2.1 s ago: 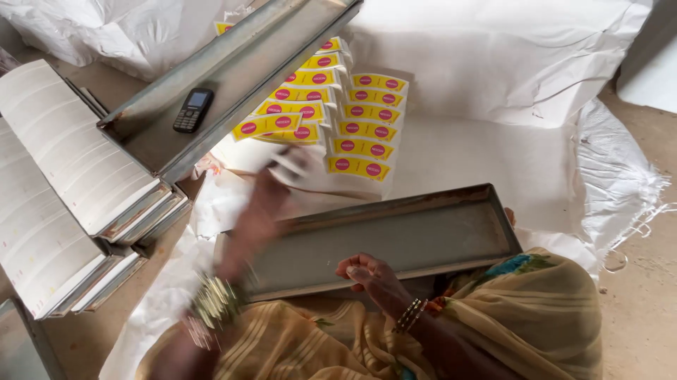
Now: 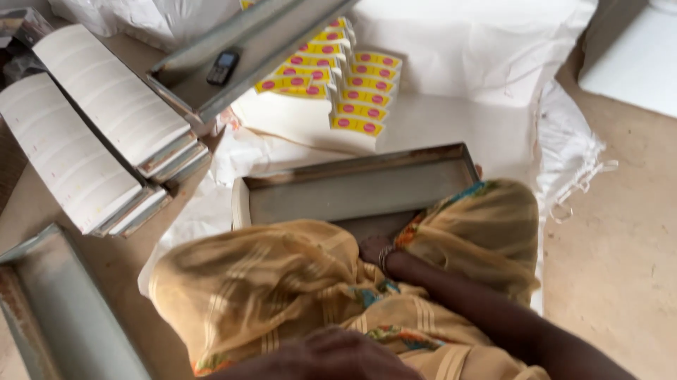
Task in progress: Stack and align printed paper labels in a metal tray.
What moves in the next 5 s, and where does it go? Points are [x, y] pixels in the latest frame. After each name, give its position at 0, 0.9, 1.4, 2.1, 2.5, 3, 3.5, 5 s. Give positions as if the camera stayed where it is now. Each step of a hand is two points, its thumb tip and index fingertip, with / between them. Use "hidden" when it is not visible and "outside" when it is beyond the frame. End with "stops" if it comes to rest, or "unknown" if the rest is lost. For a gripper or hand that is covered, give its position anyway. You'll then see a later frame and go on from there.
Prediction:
bundle of yellow printed paper labels: [377, 61] [377, 61] [370, 77] [361, 77] [372, 62] [375, 77] [400, 70] [345, 191]
left hand: outside/[401, 379] [349, 96]/[334, 70] [350, 95]/[334, 72] [349, 100]/[334, 76] [346, 103]/[336, 77] [344, 100]/[334, 75] [343, 99]/[336, 74] [351, 204]/[351, 199]
right hand: [360, 258]/[364, 254] [417, 188]/[421, 189] [383, 78]/[387, 84] [367, 77]/[387, 89] [375, 75]/[383, 75] [404, 59]/[411, 76] [432, 42]/[428, 63] [379, 181]/[375, 178]

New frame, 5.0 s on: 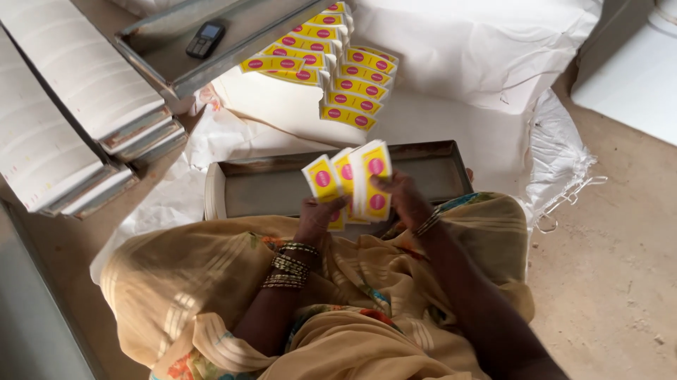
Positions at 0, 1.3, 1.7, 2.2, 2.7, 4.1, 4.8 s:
bundle of yellow printed paper labels: [350, 185] [331, 185] [340, 157] [350, 174] [343, 168] [340, 169] [339, 174]
left hand: [345, 197]/[344, 192] [336, 188]/[340, 181] [326, 172]/[316, 162] [337, 197]/[333, 180] [334, 196]/[329, 183] [341, 184]/[330, 176] [328, 192]/[325, 184]
right hand: [375, 176]/[369, 172] [344, 200]/[341, 177] [368, 171]/[369, 156] [363, 189]/[359, 166] [364, 186]/[363, 150] [358, 189]/[360, 177] [358, 185]/[357, 174]

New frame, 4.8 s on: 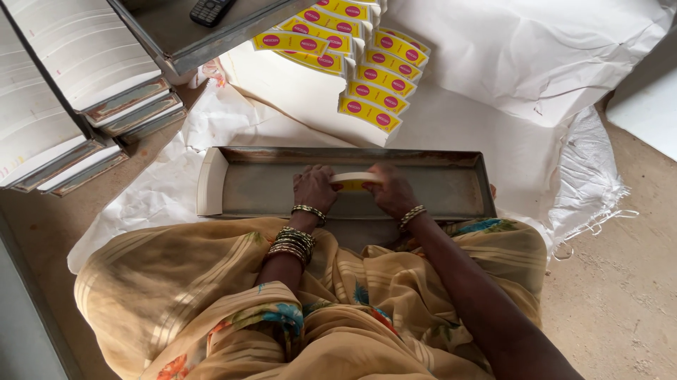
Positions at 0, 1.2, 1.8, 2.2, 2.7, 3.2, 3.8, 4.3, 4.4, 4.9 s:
bundle of yellow printed paper labels: [354, 180] [309, 166] [252, 169] [247, 165] [242, 161] [236, 158] stops
left hand: [335, 186]/[333, 177] [262, 126]/[237, 97] [206, 109]/[199, 105] [221, 112]/[212, 108] [299, 147]/[288, 146] [387, 276]/[385, 266] [396, 256]/[387, 235] [396, 265]/[380, 245] [397, 265]/[378, 246] [440, 251]/[426, 231]
right hand: [370, 184]/[370, 172] [311, 176]/[323, 171] [239, 174]/[259, 167] [246, 157]/[249, 156] [348, 179]/[358, 157] [586, 179]/[562, 173] outside outside outside [534, 246]/[525, 252]

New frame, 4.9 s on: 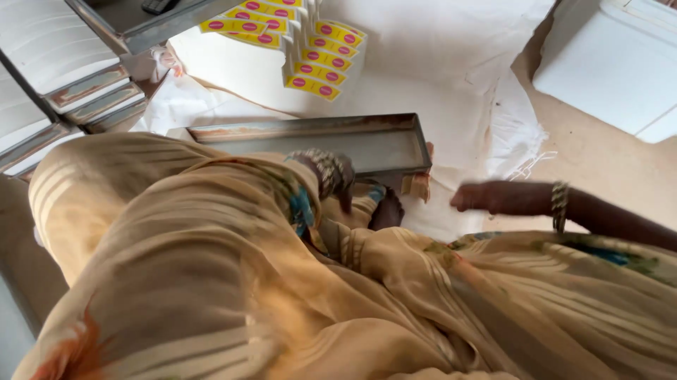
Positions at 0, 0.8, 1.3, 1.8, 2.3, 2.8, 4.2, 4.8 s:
bundle of yellow printed paper labels: hidden [337, 56] [337, 56] [328, 70] [327, 71] [329, 70] [328, 71] [332, 65]
left hand: [390, 222]/[378, 208] [360, 174]/[359, 171] [275, 80]/[257, 51] [276, 89]/[264, 69] [274, 88]/[265, 69] [274, 87]/[265, 69] [271, 82]/[261, 66] [344, 105]/[325, 85]
right hand: [465, 202]/[462, 213] [468, 276]/[458, 274] [406, 159]/[401, 154] [338, 74]/[348, 87] [332, 82]/[342, 90] [337, 69]/[346, 84] [343, 69]/[357, 94] [336, 67]/[347, 84]

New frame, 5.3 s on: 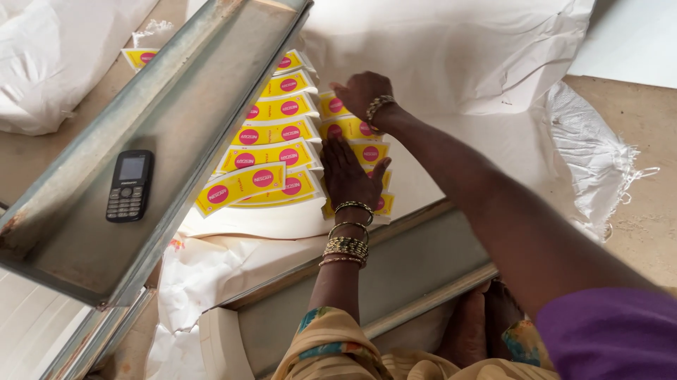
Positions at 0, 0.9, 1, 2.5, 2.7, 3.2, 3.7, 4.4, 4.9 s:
bundle of yellow printed paper labels: [348, 106] [352, 100] [355, 101] [356, 107] [445, 56] [486, 159] [467, 245] [455, 235] [511, 198]
left hand: [389, 160]/[336, 136] [390, 159]/[338, 136] [388, 158]/[336, 137] [387, 163]/[338, 137] [382, 162]/[335, 136] [376, 152]/[401, 156] [399, 206]/[388, 196] [401, 203]/[390, 194] [349, 204]/[346, 198]
right hand: [330, 85]/[352, 97] [338, 77]/[367, 88] [340, 81]/[364, 96] [349, 106]/[357, 92] [436, 48]/[466, 39] [449, 118]/[440, 117] [434, 210]/[414, 194] [415, 218]/[425, 198] [485, 153]/[457, 163]

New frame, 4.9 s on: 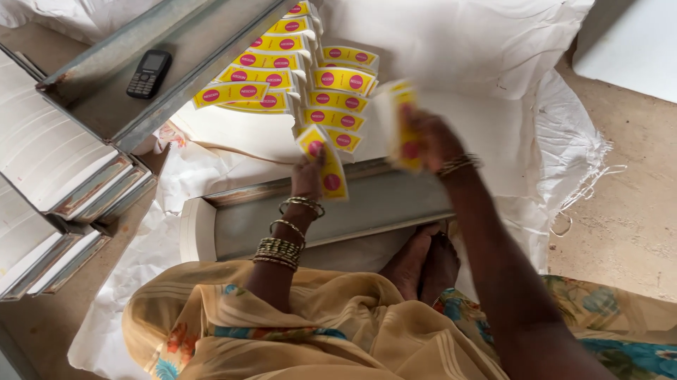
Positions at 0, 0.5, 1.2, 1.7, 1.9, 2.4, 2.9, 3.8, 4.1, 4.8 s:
bundle of yellow printed paper labels: [403, 127] [337, 153] [347, 181] [347, 174] [337, 176] [343, 177] [345, 176] [340, 176] [338, 172] [324, 190]
left hand: [321, 147]/[325, 149] [332, 142]/[336, 136] [330, 186]/[326, 174] [333, 187]/[327, 176] [336, 188]/[331, 174] [335, 188]/[331, 161] [342, 180]/[340, 169] [326, 178]/[327, 170] [335, 171]/[330, 158] [258, 149]/[230, 127]
right hand: [410, 106]/[395, 117] [360, 144]/[346, 139] [361, 187]/[365, 175] [357, 181]/[358, 163] [342, 177]/[331, 155] [352, 193]/[345, 156] [351, 181]/[348, 167] [358, 188]/[357, 171] [347, 183]/[355, 172] [322, 186]/[329, 180]

